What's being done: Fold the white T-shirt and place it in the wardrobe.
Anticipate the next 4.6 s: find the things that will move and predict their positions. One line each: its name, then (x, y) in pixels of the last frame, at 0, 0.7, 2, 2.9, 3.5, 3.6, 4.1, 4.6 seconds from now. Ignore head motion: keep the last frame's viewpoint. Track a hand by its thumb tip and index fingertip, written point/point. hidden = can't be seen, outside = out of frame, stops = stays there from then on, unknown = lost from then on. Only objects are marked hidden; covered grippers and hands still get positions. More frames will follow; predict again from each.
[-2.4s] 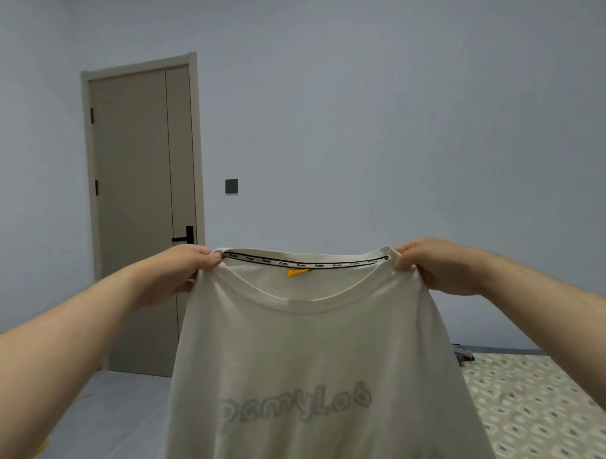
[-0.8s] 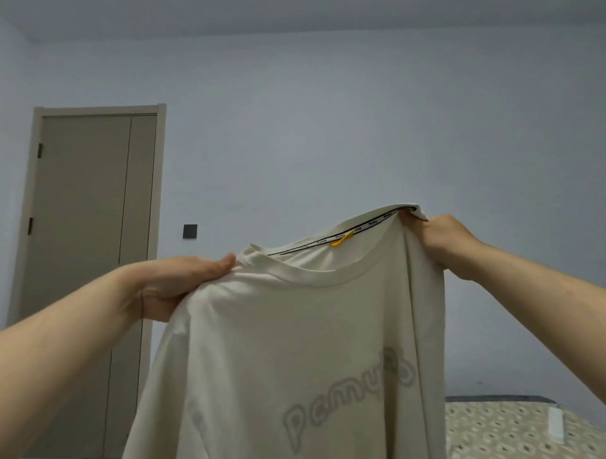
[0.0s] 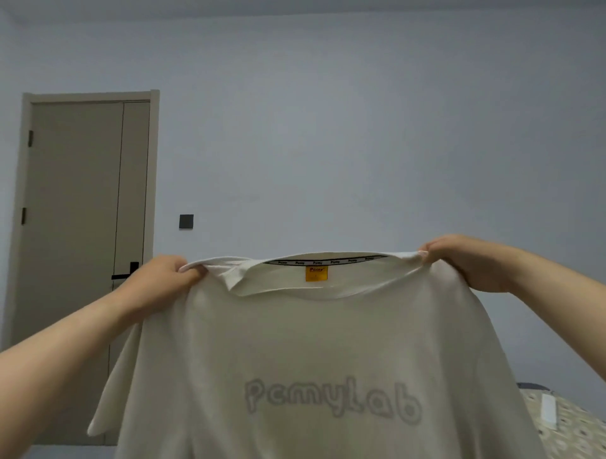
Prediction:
white T-shirt: (322, 397) (324, 327) outside outside outside outside outside outside
left hand: (203, 264)/(183, 283) (205, 152)/(200, 168) outside (246, 458)/outside outside outside outside outside
right hand: (423, 267)/(421, 273) (422, 157)/(452, 191) outside (353, 455)/outside outside outside outside outside

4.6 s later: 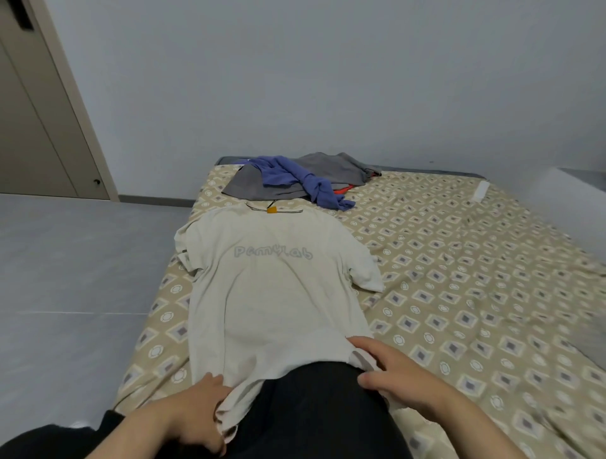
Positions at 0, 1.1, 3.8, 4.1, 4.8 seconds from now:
white T-shirt: (273, 289) (274, 286) (278, 289) (279, 306) (276, 295)
left hand: (231, 440)/(240, 376) (228, 372)/(213, 356) unknown
right hand: (359, 380)/(339, 343) (393, 351)/(381, 355) (485, 344)/(474, 345) (473, 422)/(456, 428) (327, 377)/(337, 366)

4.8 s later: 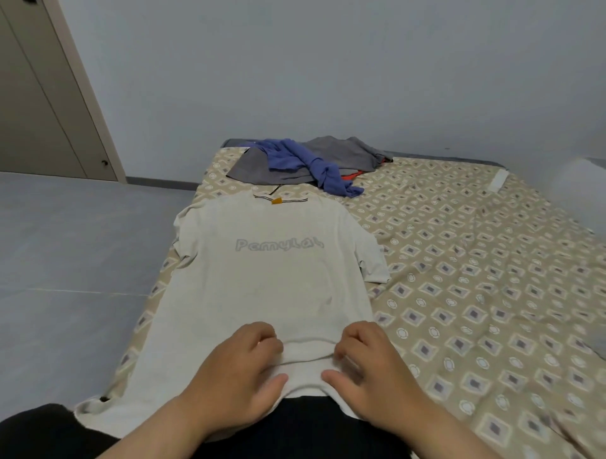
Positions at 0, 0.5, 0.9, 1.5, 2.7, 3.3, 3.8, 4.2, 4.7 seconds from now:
white T-shirt: (273, 284) (270, 287) (270, 288) (274, 290) (271, 289) (274, 284) (273, 284) (272, 277) (281, 263)
left hand: (285, 379)/(280, 356) (262, 370)/(281, 354) (248, 388)/(251, 379) (218, 394)/(216, 394) (264, 431)/(258, 423) (316, 423)/(310, 331) (284, 324)/(281, 305) (307, 295)/(293, 279) (320, 265)/(305, 246)
right hand: (323, 372)/(334, 360) (358, 353)/(336, 340) (364, 372)/(341, 362) (405, 415)/(398, 409) (355, 416)/(345, 411) (314, 384)/(313, 326) (335, 316)/(336, 300) (341, 283)/(345, 263) (380, 243)/(375, 241)

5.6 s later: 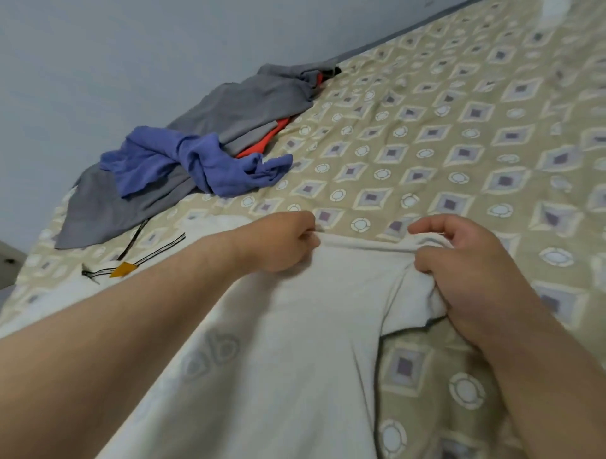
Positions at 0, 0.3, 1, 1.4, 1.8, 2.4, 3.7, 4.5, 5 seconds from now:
white T-shirt: (246, 379) (256, 368) (241, 365) (197, 363) (184, 391) (188, 401) (231, 392) (215, 385) (234, 388)
left hand: (313, 234)/(302, 241) (327, 228)/(318, 238) (295, 215)/(288, 224) (313, 249)/(284, 213) (362, 392)/(304, 284) (329, 311)/(305, 259) (308, 220)/(296, 223) (291, 217)/(280, 215) (290, 184)/(276, 198)
right hand: (413, 258)/(400, 229) (385, 269)/(376, 262) (375, 289)/(402, 292) (390, 281)/(425, 314) (371, 256)/(364, 243) (413, 257)/(418, 263) (414, 256)/(412, 240) (425, 246)/(421, 238) (423, 249)/(418, 180)

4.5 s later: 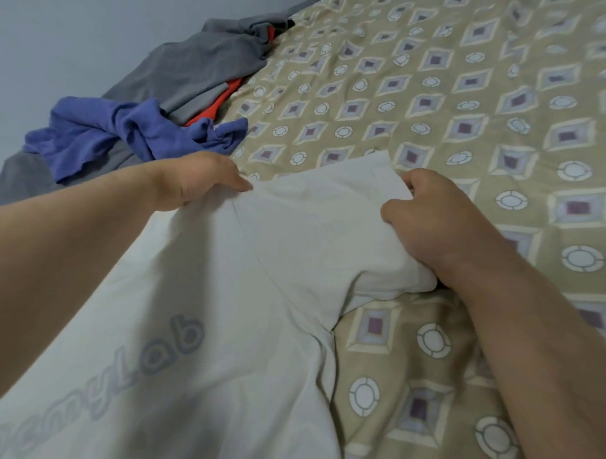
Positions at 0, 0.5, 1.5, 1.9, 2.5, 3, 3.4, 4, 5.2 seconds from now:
white T-shirt: (180, 369) (201, 368) (154, 369) (156, 373) (150, 373) (143, 367) (132, 373) (137, 367) (167, 373)
left hand: (250, 186)/(236, 184) (243, 147)/(229, 165) (358, 344)/(326, 265) (327, 300)/(313, 319) (327, 368)/(329, 357) (322, 212)/(315, 190) (307, 206)/(317, 212) (280, 199)/(284, 210) (215, 169)/(221, 162)
right hand: (389, 201)/(384, 193) (386, 203)/(377, 129) (387, 219)/(387, 170) (387, 243)/(390, 228) (372, 211)/(401, 204) (350, 201)/(326, 161) (341, 243)/(298, 220) (364, 230)/(350, 237) (233, 320)/(231, 308)

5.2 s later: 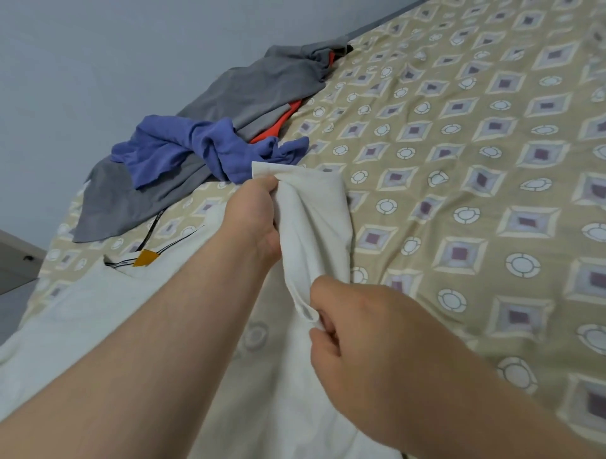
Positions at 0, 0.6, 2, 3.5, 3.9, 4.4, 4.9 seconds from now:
white T-shirt: (241, 374) (187, 398) (131, 421) outside outside outside outside
left hand: (285, 185)/(289, 178) (256, 268)/(255, 263) (244, 399)/(227, 359) outside outside outside/(2, 428) outside
right hand: (311, 330)/(314, 319) (333, 350)/(307, 353) (264, 358)/(298, 322) outside/(34, 432) outside/(21, 439) outside/(62, 452) outside/(72, 444)

